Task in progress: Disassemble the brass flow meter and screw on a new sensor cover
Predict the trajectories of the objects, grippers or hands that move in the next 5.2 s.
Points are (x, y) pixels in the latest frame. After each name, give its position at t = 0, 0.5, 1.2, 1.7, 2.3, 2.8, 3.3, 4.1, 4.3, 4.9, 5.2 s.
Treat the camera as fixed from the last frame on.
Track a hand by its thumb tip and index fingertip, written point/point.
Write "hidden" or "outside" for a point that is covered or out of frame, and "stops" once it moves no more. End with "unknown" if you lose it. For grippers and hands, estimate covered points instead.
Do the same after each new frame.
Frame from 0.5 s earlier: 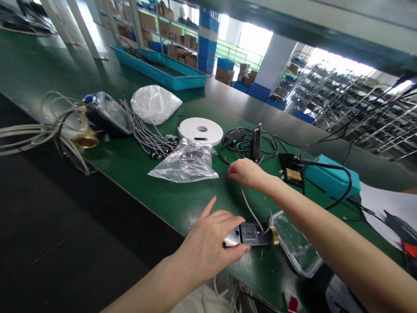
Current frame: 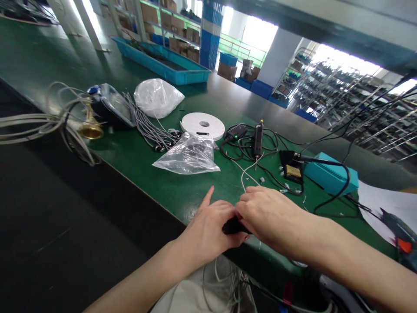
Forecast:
brass flow meter with black sensor cover: (236, 226) (247, 225) hidden hidden (247, 224) stops
black electric screwdriver: (258, 140) (258, 140) (258, 135) (285, 116) (362, 108) (363, 118) outside hidden hidden hidden hidden
right hand: (245, 223)/(249, 227) (245, 199)/(248, 204) (253, 141)/(262, 138) (273, 117)/(271, 123) (403, 57)/(355, 76) outside/(336, 79) outside/(373, 67) (406, 159)/(380, 144) (384, 164)/(368, 147) (349, 176)/(352, 160) (345, 182)/(354, 165)

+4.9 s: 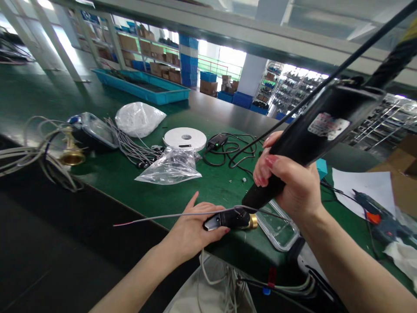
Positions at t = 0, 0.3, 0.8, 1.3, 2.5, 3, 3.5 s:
black electric screwdriver: (306, 143) (306, 143) (313, 132) (283, 142) (239, 136) (232, 142) (248, 145)
left hand: (227, 229)/(228, 216) (226, 229)/(226, 214) (226, 232)/(227, 215) (227, 232)/(226, 220) (224, 233)/(226, 216) (222, 227)/(225, 207) unknown
right hand: (265, 159)/(267, 148) (265, 164)/(268, 151) (277, 148)/(275, 129) (248, 160)/(250, 146) (234, 127)/(234, 131) (234, 145)/(235, 143) (298, 213)/(290, 205)

